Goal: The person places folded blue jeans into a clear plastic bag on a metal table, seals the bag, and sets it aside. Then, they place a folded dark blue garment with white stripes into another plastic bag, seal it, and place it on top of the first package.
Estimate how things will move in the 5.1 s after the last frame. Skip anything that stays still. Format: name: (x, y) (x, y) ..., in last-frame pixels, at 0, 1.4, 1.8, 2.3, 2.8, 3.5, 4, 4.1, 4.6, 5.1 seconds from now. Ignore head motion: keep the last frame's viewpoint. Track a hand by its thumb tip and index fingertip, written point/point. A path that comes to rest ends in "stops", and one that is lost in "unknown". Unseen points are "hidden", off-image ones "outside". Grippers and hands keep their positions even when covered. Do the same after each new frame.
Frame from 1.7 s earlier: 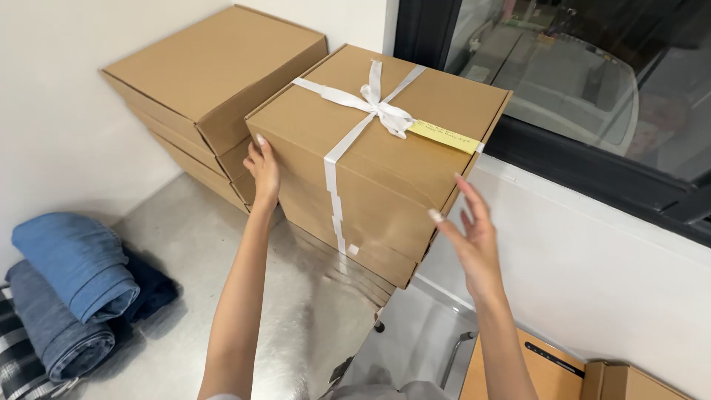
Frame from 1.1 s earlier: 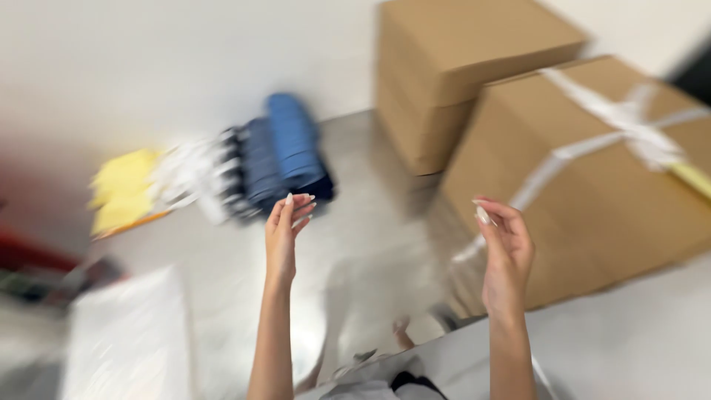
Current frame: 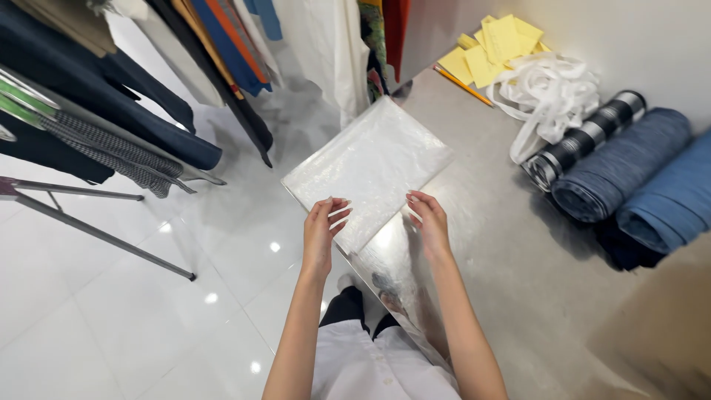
clear plastic bag: (369, 172) (377, 179) (408, 181) (443, 224) (444, 222) (410, 194) (412, 185) (413, 185) (412, 190) (405, 199)
left hand: (330, 199)/(342, 202) (358, 159)/(358, 153) (388, 156)/(392, 149) (468, 270)/(471, 242) (469, 254)/(470, 252) (333, 139)/(329, 127) (421, 198)/(426, 180) (421, 197)/(426, 179) (417, 202)/(424, 185) (479, 254)/(467, 250)
right hand: (414, 203)/(414, 192) (417, 185)/(437, 182) (443, 196)/(451, 197) (491, 263)/(489, 251) (491, 264)/(498, 252) (479, 260)/(494, 246) (481, 272)/(500, 267) (483, 272)/(495, 267) (481, 275)/(481, 270) (475, 274)/(475, 260)

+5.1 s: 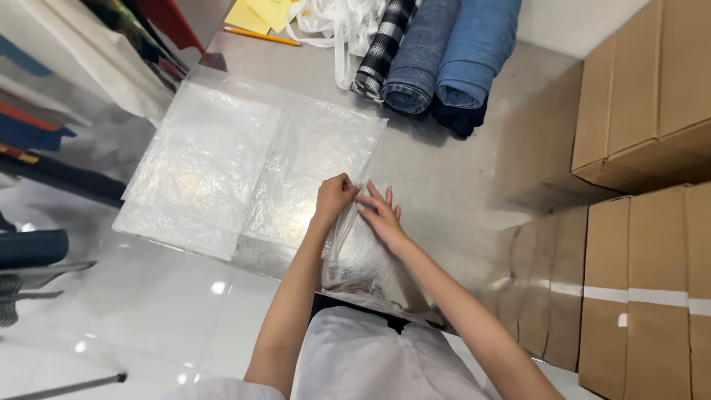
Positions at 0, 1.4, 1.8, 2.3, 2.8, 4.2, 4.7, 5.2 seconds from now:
rolled light blue jeans: (479, 49) (475, 29) (477, 48) (439, 167) (418, 190) (439, 252) (472, 303) (425, 259)
clear plastic bag: (261, 178) (260, 162) (263, 167) (262, 166) (260, 173) (323, 219) (332, 225) (347, 239)
left hand: (361, 189)/(351, 191) (337, 138)/(329, 156) (340, 146)/(332, 163) (345, 181)/(337, 192) (363, 200)/(354, 202) (402, 242)/(398, 248) (379, 237)/(376, 248) (414, 258)/(407, 260)
right hand: (359, 210)/(354, 197) (474, 59)/(457, 89) (476, 75)/(483, 111) (452, 205)/(468, 206) (436, 204)/(468, 189) (451, 258)/(441, 245) (472, 307)/(463, 268) (416, 252)/(416, 233)

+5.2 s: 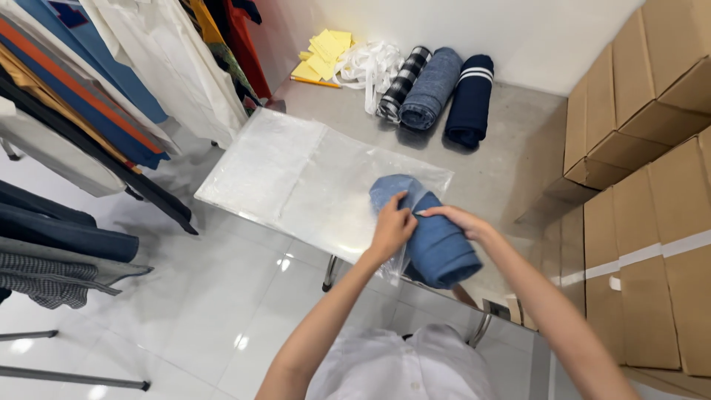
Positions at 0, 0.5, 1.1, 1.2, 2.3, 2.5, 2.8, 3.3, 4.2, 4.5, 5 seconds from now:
rolled light blue jeans: (425, 229) (393, 208) (424, 206) (422, 209) (388, 196) (388, 197) (387, 198) (383, 191) stops
clear plastic bag: (361, 200) (357, 202) (390, 192) (388, 197) (390, 209) (395, 208) (401, 209) (399, 219) (397, 214) (398, 212) (392, 214)
left hand: (413, 218)/(408, 222) (425, 229)/(419, 238) (373, 235)/(376, 206) (375, 244)/(378, 212) (402, 275)/(393, 245) (365, 237)/(345, 248) (380, 244)/(382, 255) (363, 230)/(345, 244) (351, 198)/(334, 194) (411, 231)/(414, 239) (438, 273)/(446, 249)
right hand: (415, 214)/(419, 213) (407, 192)/(404, 200) (433, 183)/(434, 202) (432, 188)/(431, 205) (382, 192)/(381, 195) (406, 190)/(399, 205) (386, 185)/(405, 200) (460, 217)/(466, 217) (491, 270)/(482, 252) (470, 217)/(469, 221) (459, 224)/(465, 240)

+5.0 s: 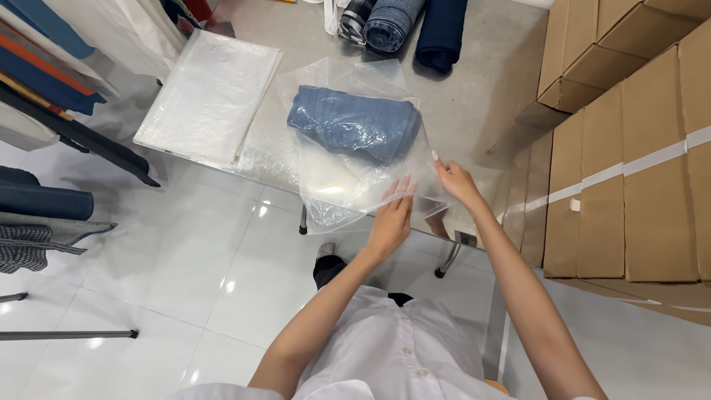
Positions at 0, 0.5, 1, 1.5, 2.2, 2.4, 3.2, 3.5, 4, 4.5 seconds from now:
rolled light blue jeans: (353, 123) (358, 132) (372, 127) (380, 123) (399, 105) (401, 102) (405, 105) (406, 102) (403, 89) (403, 89)
clear plastic bag: (361, 150) (362, 156) (371, 164) (372, 173) (378, 160) (373, 156) (368, 164) (376, 160) (374, 151) (367, 154)
left hand: (409, 207)/(417, 183) (376, 160)/(359, 168) (395, 134)/(398, 145) (365, 130)/(354, 147) (387, 101)/(393, 112) (387, 101)/(393, 113) (373, 136)/(363, 100) (372, 120)/(366, 89) (356, 153)/(351, 135) (287, 196)/(290, 197)
right hand: (432, 156)/(438, 174) (431, 161)/(426, 179) (420, 192)/(417, 202) (424, 162)/(433, 174) (434, 178)/(433, 177) (431, 171)/(432, 172) (383, 132)/(377, 120) (384, 125)/(383, 121) (362, 158)/(357, 137) (374, 161)/(383, 141)

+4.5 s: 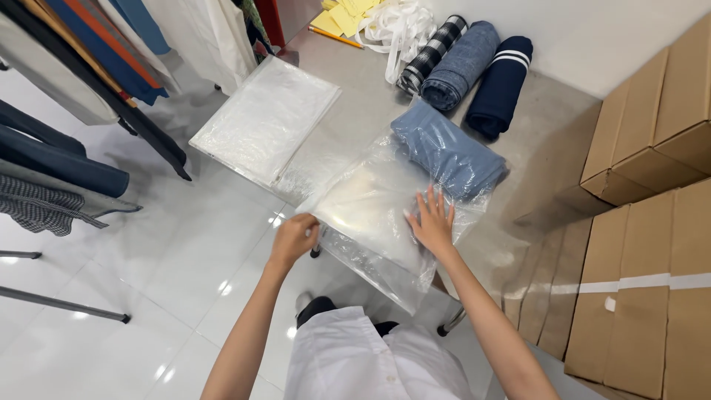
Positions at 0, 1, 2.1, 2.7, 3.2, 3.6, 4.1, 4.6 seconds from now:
rolled light blue jeans: (448, 150) (429, 157) (431, 177) stops
clear plastic bag: (400, 202) (398, 206) (404, 218) (417, 223) (420, 224) (416, 230) (414, 219) (413, 221)
left hand: (315, 226)/(318, 227) (293, 229)/(296, 229) (333, 208)/(337, 218) (339, 237)/(340, 236) (357, 215)/(354, 215) (365, 212)/(346, 182) (485, 281)/(486, 282) (484, 286)/(485, 279)
right hand: (405, 210)/(417, 193) (436, 306)/(444, 304) (466, 275)/(455, 279) (495, 262)/(497, 266) (486, 302)/(484, 289) (479, 313)/(477, 307) (478, 310)/(471, 309) (480, 317)/(469, 318)

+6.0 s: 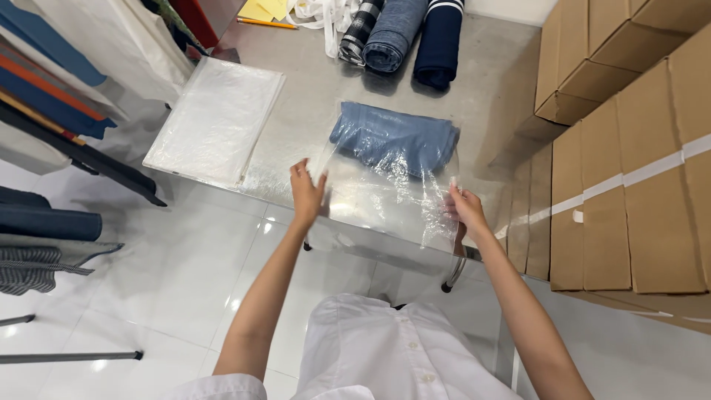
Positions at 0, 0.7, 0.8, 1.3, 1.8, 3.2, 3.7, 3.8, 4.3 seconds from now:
rolled light blue jeans: (393, 139) (393, 139) (393, 139) (393, 136) (386, 142) (352, 143) (352, 136) (352, 132) (349, 129)
clear plastic bag: (389, 183) (391, 184) (391, 185) (392, 184) (388, 138) (356, 158) (358, 154) (356, 150) (355, 147)
left hand: (325, 172)/(306, 159) (330, 184)/(330, 187) (331, 184)/(327, 186) (328, 161)/(327, 167) (319, 69)/(321, 77) (316, 182)/(306, 183) (318, 181)/(310, 171) (316, 180)/(309, 172) (310, 167)/(296, 148)
right hand: (452, 184)/(448, 195) (448, 195)/(448, 190) (450, 191)/(452, 186) (469, 179)/(469, 181) (490, 97)/(485, 101) (411, 172)/(417, 172) (390, 144)/(408, 143) stops

